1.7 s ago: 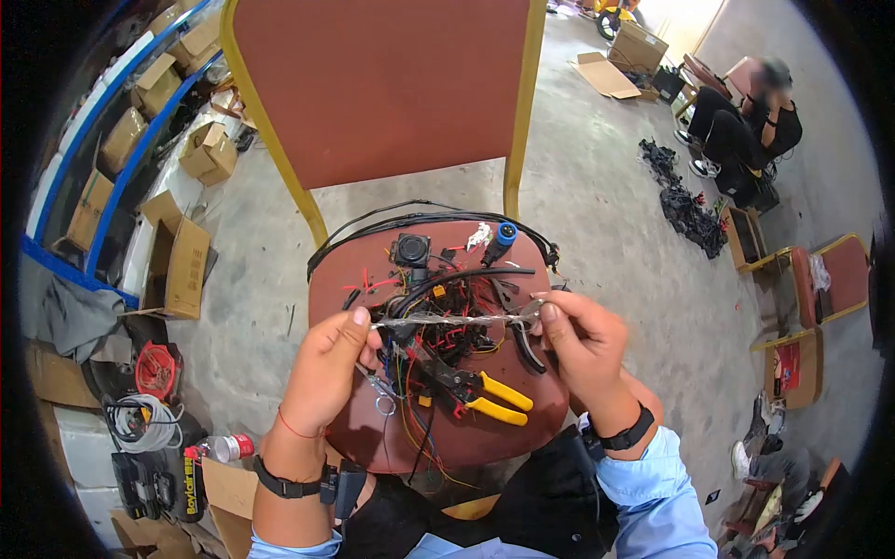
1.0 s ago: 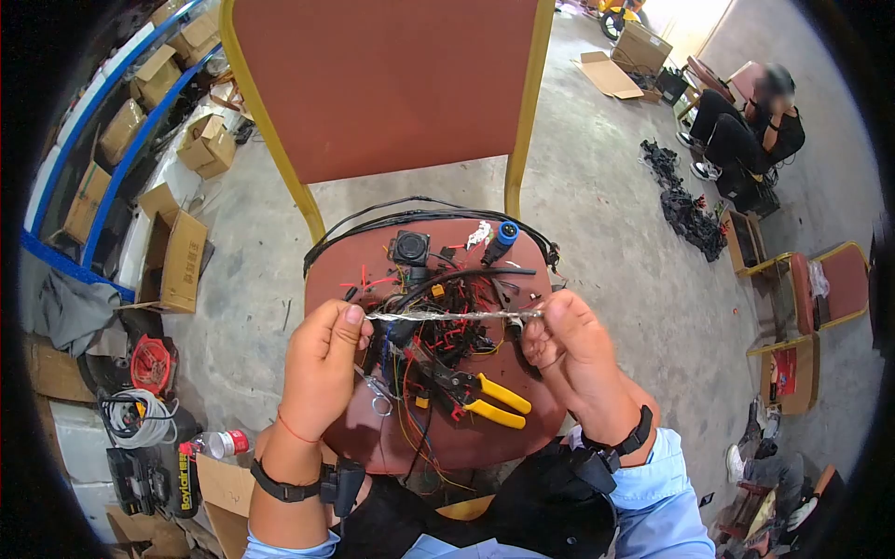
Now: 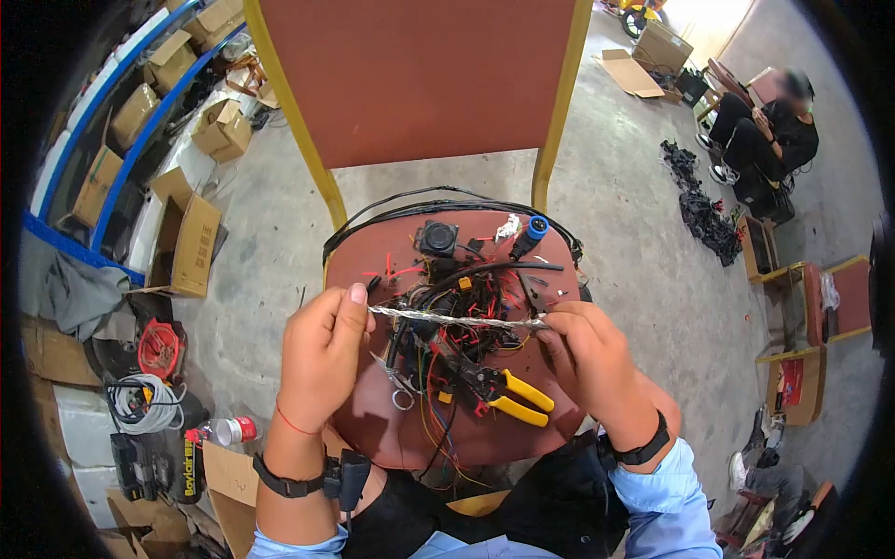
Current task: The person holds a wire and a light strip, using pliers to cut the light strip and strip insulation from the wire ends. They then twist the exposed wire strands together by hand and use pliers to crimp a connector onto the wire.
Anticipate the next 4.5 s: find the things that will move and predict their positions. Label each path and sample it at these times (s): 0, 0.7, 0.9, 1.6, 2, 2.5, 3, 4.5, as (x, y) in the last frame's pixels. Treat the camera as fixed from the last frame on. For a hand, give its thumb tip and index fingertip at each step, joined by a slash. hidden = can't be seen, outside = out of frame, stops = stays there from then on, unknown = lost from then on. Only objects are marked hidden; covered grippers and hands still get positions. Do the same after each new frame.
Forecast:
twisted silver wire strands: (456, 320) (483, 338) (484, 336) (485, 329) (459, 347) (482, 333) (518, 332) (518, 320)
left hand: (362, 291)/(363, 329) (402, 319)/(399, 355) (400, 317)/(399, 353) (403, 318)/(402, 350) (386, 315)/(379, 333) (392, 312)/(389, 346) (432, 317)/(432, 353) (438, 329)/(431, 356)
right hand: (546, 341)/(548, 320) (561, 356)/(554, 337) (564, 348)/(557, 332) (580, 322)/(563, 322) (534, 370)/(522, 355) (570, 341)/(570, 331) (608, 332)/(604, 320) (603, 302)/(591, 293)

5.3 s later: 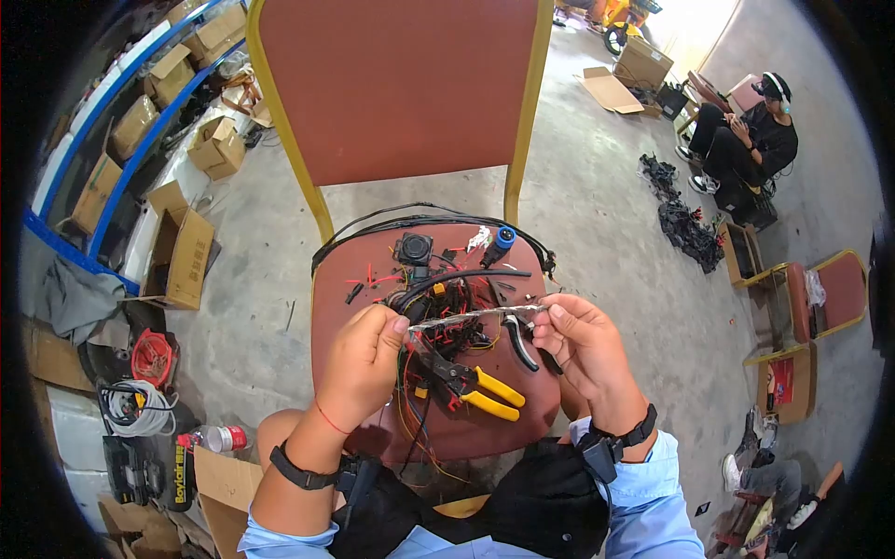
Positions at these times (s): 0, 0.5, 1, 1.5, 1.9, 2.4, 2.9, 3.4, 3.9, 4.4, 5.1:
twisted silver wire strands: (473, 314) (461, 319) (444, 334) (437, 366) (486, 337) (461, 312) (513, 357) (440, 400) (432, 329) (422, 337) (448, 392)
left hand: (401, 320)/(396, 334) (391, 317)/(384, 328) (373, 331)/(375, 332) (375, 339)/(368, 345) (390, 321)/(385, 359) (386, 315)/(392, 356) (439, 385)/(439, 439) (386, 456)/(401, 497) (366, 342)/(391, 357) (356, 329)/(383, 341) (449, 370)/(445, 386)
right hand: (559, 304)/(546, 301) (543, 314)/(534, 314) (518, 347)/(516, 329) (485, 382)/(475, 370) (577, 326)/(580, 321) (536, 307)/(530, 297) (535, 311)/(536, 296) (470, 366)/(461, 348) (472, 389)/(461, 362) (474, 378)/(463, 355) (477, 406)/(464, 393)

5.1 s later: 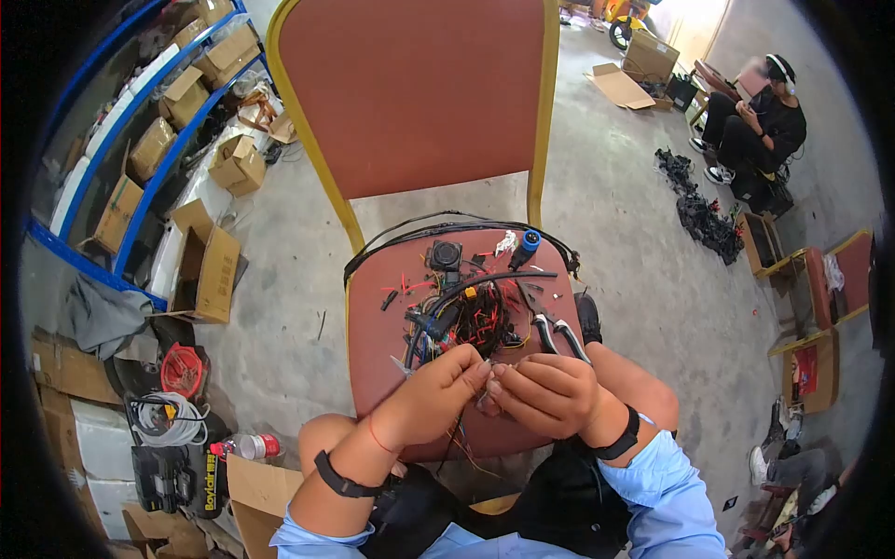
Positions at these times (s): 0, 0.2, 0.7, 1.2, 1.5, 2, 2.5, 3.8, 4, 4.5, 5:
twisted silver wire strands: (485, 387) (481, 395) (494, 378) (490, 364) (485, 350) (519, 370) (489, 393) (492, 381) (482, 388) (489, 362) (496, 347)
left hand: (485, 366)/(482, 382) (480, 369)/(482, 392) (490, 368)/(493, 378) (488, 358)/(488, 363) (486, 358)/(479, 354) (516, 398)/(518, 386) (491, 386)/(486, 401) (492, 370)/(485, 380) (484, 377)/(478, 395) (489, 353)/(482, 352) (509, 387)/(507, 368)
right hand: (512, 399)/(500, 386) (513, 405)/(501, 394) (514, 394)/(499, 384) (504, 382)/(495, 381) (504, 364)/(503, 354) (519, 408)/(519, 408) (506, 418)/(505, 408) (508, 406)/(503, 395) (507, 410)/(496, 392) (494, 390)/(494, 383) (514, 379)/(506, 422)

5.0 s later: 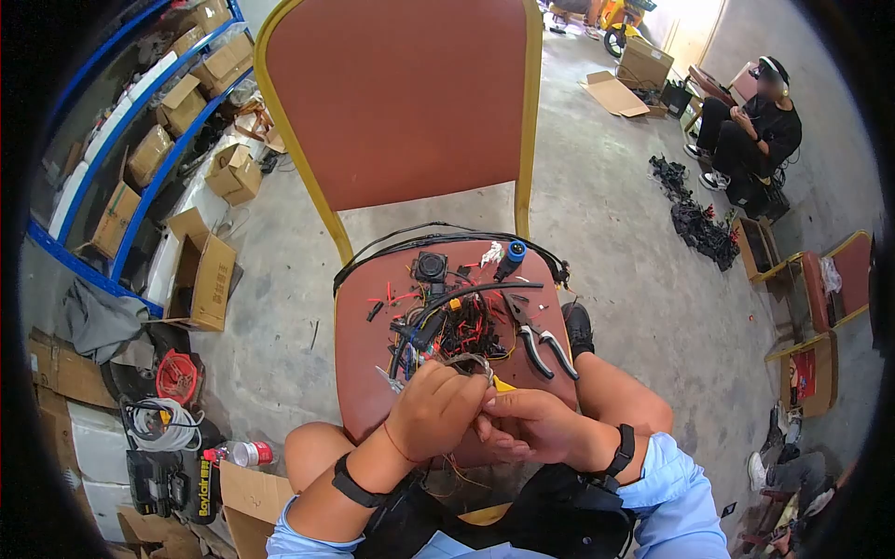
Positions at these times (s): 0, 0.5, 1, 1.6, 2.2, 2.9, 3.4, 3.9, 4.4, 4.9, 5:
twisted silver wire strands: (474, 359) (473, 407) (469, 384) (485, 392) (480, 386) (491, 411) (485, 383) (495, 409) (484, 410) (478, 398) (485, 386)
left hand: (487, 399)/(484, 380) (472, 402)/(463, 416) (469, 363)/(463, 364) (477, 419)/(484, 405) (475, 380)/(472, 392) (486, 415)/(484, 423) (484, 403)/(478, 395) (481, 436)/(493, 417) (481, 412)/(468, 415) (480, 387)/(471, 381) (482, 397)/(476, 386)
right hand: (492, 391)/(483, 434) (487, 436)/(485, 426) (472, 400)/(473, 407) (491, 413)/(483, 451) (493, 425)/(493, 411) (493, 445)/(503, 435) (485, 414)/(474, 441) (489, 432)/(481, 456) (483, 452)/(492, 442) (478, 415)/(469, 432) (481, 413)/(468, 451)

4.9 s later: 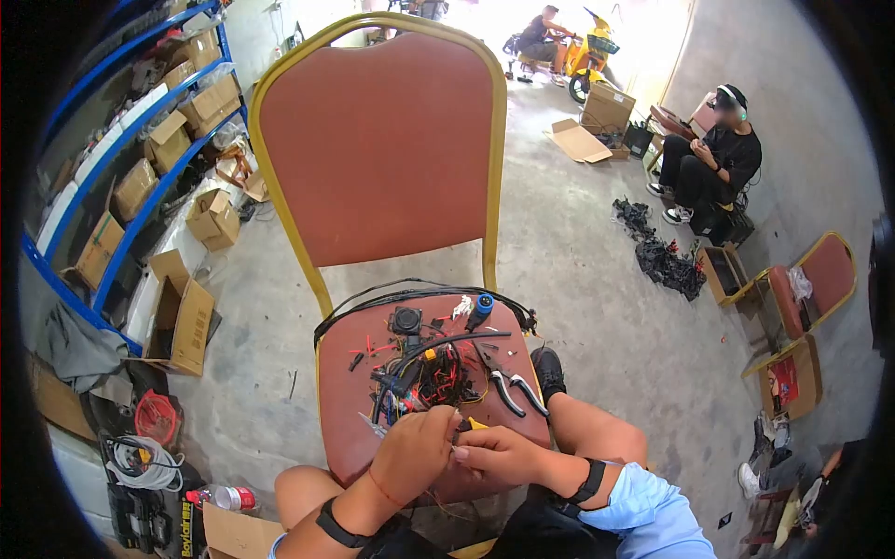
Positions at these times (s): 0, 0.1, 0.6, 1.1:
left hand: (457, 425)/(449, 419) (460, 433)/(454, 424) (465, 467)/(469, 458) (467, 439)/(459, 437)
right hand: (458, 450)/(451, 467) (460, 447)/(450, 482) (468, 463)/(460, 499) (462, 471)/(470, 474)

